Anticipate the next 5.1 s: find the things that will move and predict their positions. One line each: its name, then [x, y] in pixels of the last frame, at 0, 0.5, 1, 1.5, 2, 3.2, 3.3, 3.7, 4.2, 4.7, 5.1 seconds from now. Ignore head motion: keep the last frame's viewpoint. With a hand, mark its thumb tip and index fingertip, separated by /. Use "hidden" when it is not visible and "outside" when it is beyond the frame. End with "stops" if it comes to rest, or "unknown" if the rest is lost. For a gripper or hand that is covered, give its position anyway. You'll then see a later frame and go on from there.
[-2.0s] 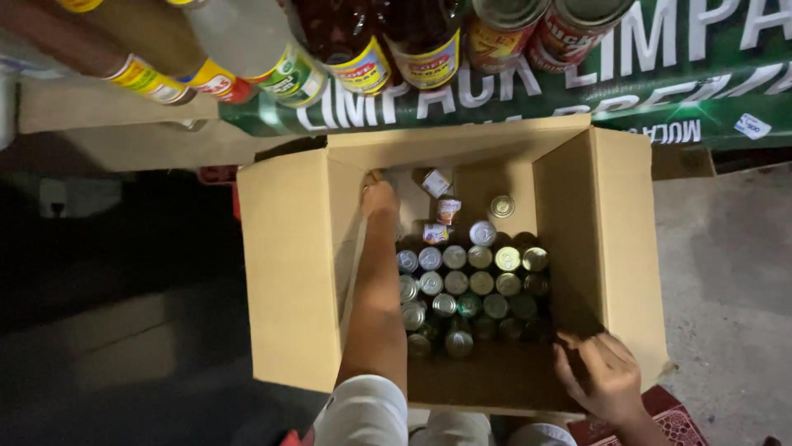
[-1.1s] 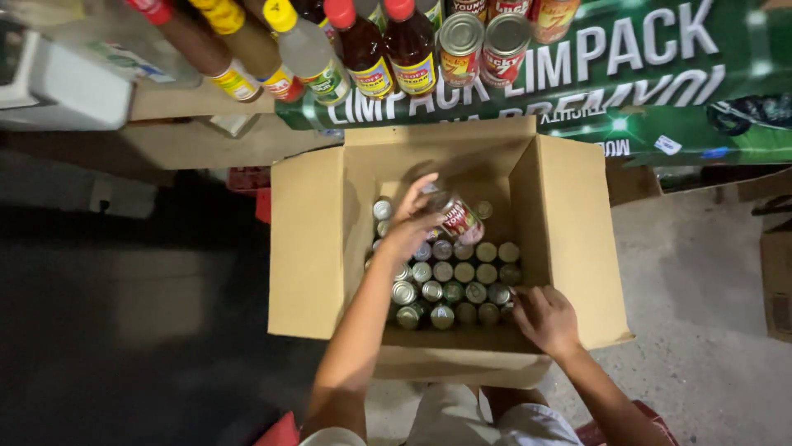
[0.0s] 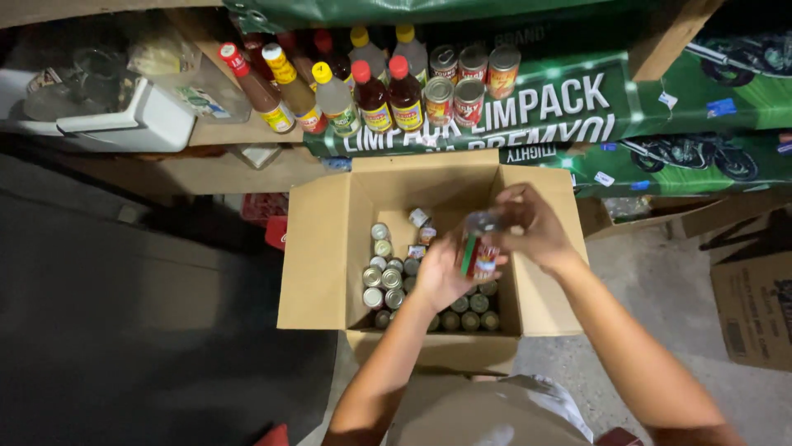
red Young's Town sardine can with silver lid: [481, 247] [509, 114] [499, 85] [495, 84] [485, 92] stops
red Young's Town sardine can with silver lid: [380, 232] [380, 232] [380, 232] [380, 232] [380, 232] [380, 232] [380, 232] [380, 232] [390, 229] [401, 226] [411, 223]
left hand: [450, 233]/[472, 223] [383, 304]/[399, 289] [373, 300]/[383, 294] [373, 300]/[384, 295] [380, 300]/[387, 303] [395, 278]/[390, 272] [397, 269]/[388, 262] [393, 242]/[383, 232] [386, 237]/[379, 229] [390, 237]/[382, 227] [411, 230]/[402, 210]
right hand: [491, 239]/[499, 202] [516, 109]/[548, 88] [500, 89]/[537, 69] [492, 93]/[528, 73] [517, 124]/[535, 120] [471, 324]/[476, 312] [471, 323]/[475, 312] [473, 323]/[483, 310] [480, 323]/[490, 312] [481, 327]/[490, 318] [475, 325]/[484, 316]

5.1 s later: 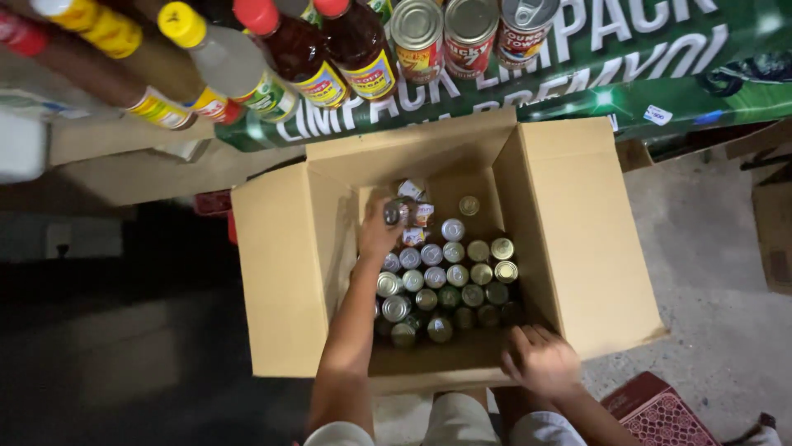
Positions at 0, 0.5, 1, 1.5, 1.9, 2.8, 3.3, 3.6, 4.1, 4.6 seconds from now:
red Young's Town sardine can with silver lid: [402, 212] [445, 274] [463, 350] [462, 351] [534, 167] outside outside outside stops
left hand: [404, 222]/[387, 198] [433, 283]/[402, 225] [436, 323]/[472, 281] [440, 301]/[491, 319] [421, 311]/[442, 290] [407, 373]/[415, 354] [409, 384]/[414, 365] [411, 383]/[415, 362] [391, 366]/[392, 352] [355, 289]/[350, 271]
right hand: [504, 352]/[515, 339] [502, 347]/[504, 329] [542, 316]/[526, 283] [497, 379]/[485, 313] [560, 183]/[591, 114] outside outside [564, 35]/[585, 20] [524, 259]/[524, 247] [546, 324]/[544, 312]

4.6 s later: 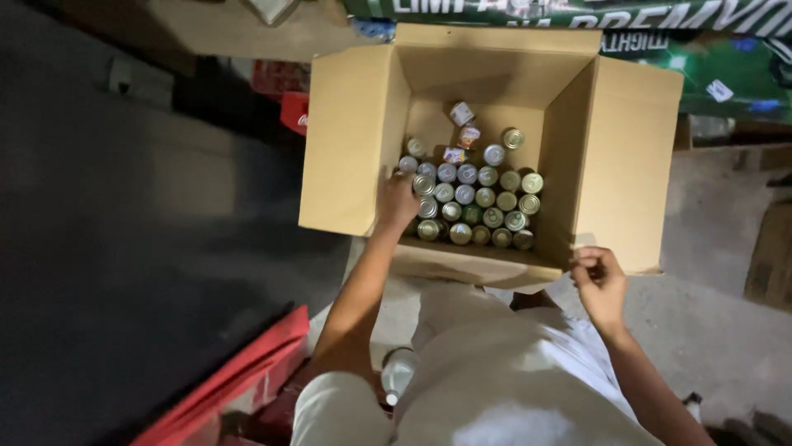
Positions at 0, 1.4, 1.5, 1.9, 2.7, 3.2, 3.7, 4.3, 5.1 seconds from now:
can with blue and yellow label: hidden hidden hidden [441, 168] [557, 217] [622, 179] outside hidden hidden
left hand: [413, 193]/[413, 177] [410, 171]/[407, 171] [409, 168]/[408, 163] [432, 170]/[431, 146] [516, 209]/[527, 184] [561, 205]/[574, 167] [511, 191]/[519, 181] [496, 173]/[500, 170] [492, 182]/[494, 179]
right hand: [578, 263]/[580, 253] [566, 279]/[573, 271] [567, 275]/[573, 268] [571, 253]/[574, 242] [579, 225]/[586, 198] [650, 177]/[690, 147] unknown

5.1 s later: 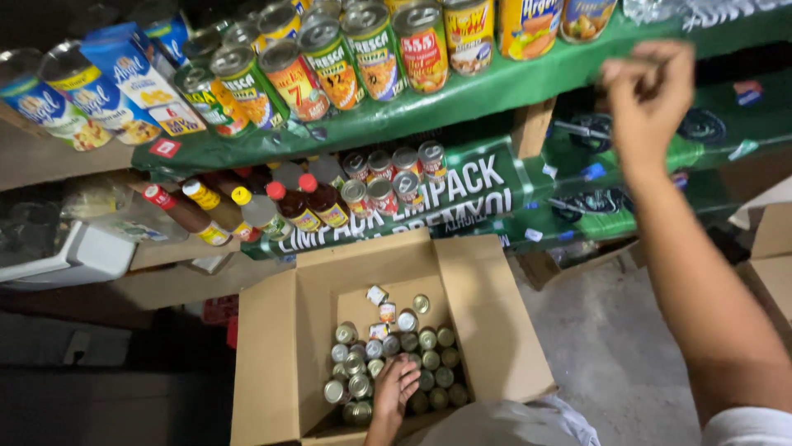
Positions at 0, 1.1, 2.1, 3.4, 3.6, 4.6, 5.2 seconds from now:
red Young's Town sardine can with gold lid: [345, 332] [345, 332] hidden [369, 325] [384, 323] [423, 195] [430, 189]
left hand: [401, 361]/[406, 357] [395, 412]/[394, 408] [352, 356]/[351, 338] [371, 333]/[366, 304] [381, 333]/[369, 291] [377, 443]/[367, 433] [382, 445]/[373, 435]
right hand: [617, 78]/[638, 64] [481, 444]/[475, 434] outside [412, 347]/[418, 320] [387, 344]/[391, 305] [410, 211]/[425, 187] [426, 228]/[441, 205]

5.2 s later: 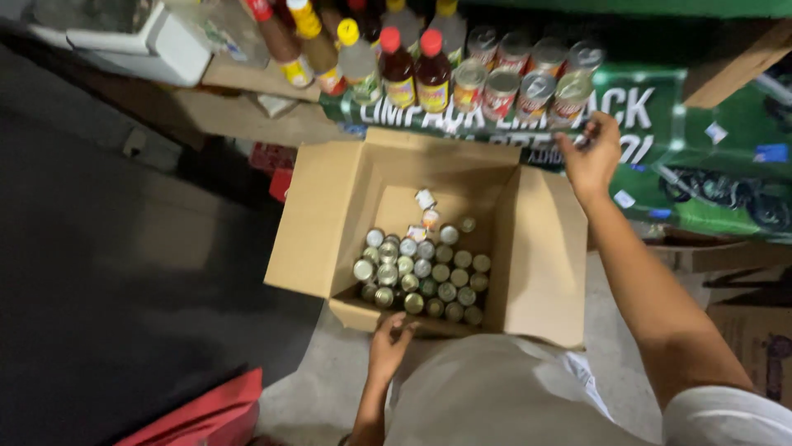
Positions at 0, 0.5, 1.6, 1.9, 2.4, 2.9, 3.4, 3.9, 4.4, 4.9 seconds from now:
red Lucky 7 can: [364, 269] [364, 269] hidden hidden [379, 281] [450, 288] [561, 234] [651, 89] [635, 54] [633, 57]
left hand: [409, 327]/[402, 315] [421, 321]/[416, 310] [377, 281]/[374, 279] [375, 282]/[375, 276] [384, 300]/[385, 270] [441, 296]/[464, 262] [515, 261]/[540, 217] [451, 302]/[449, 272] [438, 319]/[429, 297] [436, 311]/[427, 292]
right hand: [555, 138]/[589, 119] [533, 278]/[540, 269] [530, 384]/[536, 378] [527, 374]/[531, 365] [520, 333]/[521, 323] [474, 296]/[482, 269] [538, 252]/[564, 212] [620, 105]/[658, 76] [605, 69]/[643, 45] [603, 90]/[652, 64]

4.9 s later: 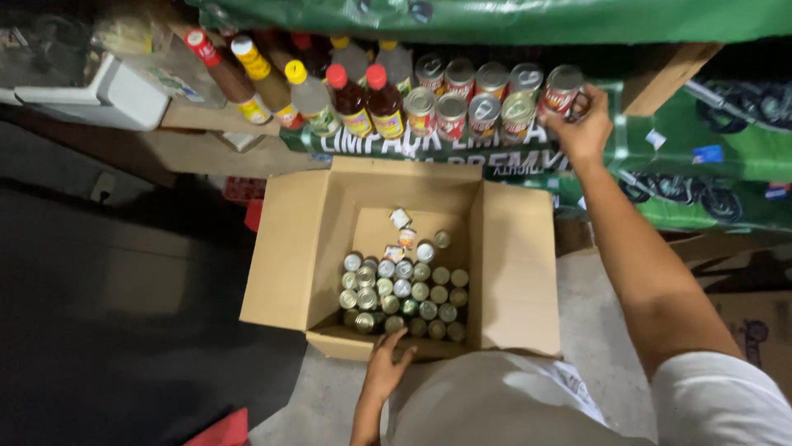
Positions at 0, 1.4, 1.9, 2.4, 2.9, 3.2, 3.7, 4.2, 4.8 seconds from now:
red Lucky 7 can: [559, 94] hidden hidden hidden hidden hidden [550, 120] stops
red Young's Town sardine can with gold lid: [441, 275] [441, 275] hidden hidden hidden [454, 275] [462, 264] [485, 243] [551, 148]
left hand: [413, 348]/[403, 328] [439, 295]/[444, 291] [451, 290]/[457, 283] [447, 297]/[451, 288] [446, 286]/[448, 283] [453, 284]/[455, 263] [466, 273]/[455, 245] [487, 257]/[462, 233] [374, 329]/[366, 321]
right hand: [544, 119]/[584, 92] outside outside outside outside outside [506, 298]/[521, 281] [475, 251]/[502, 229] [527, 155]/[559, 137]

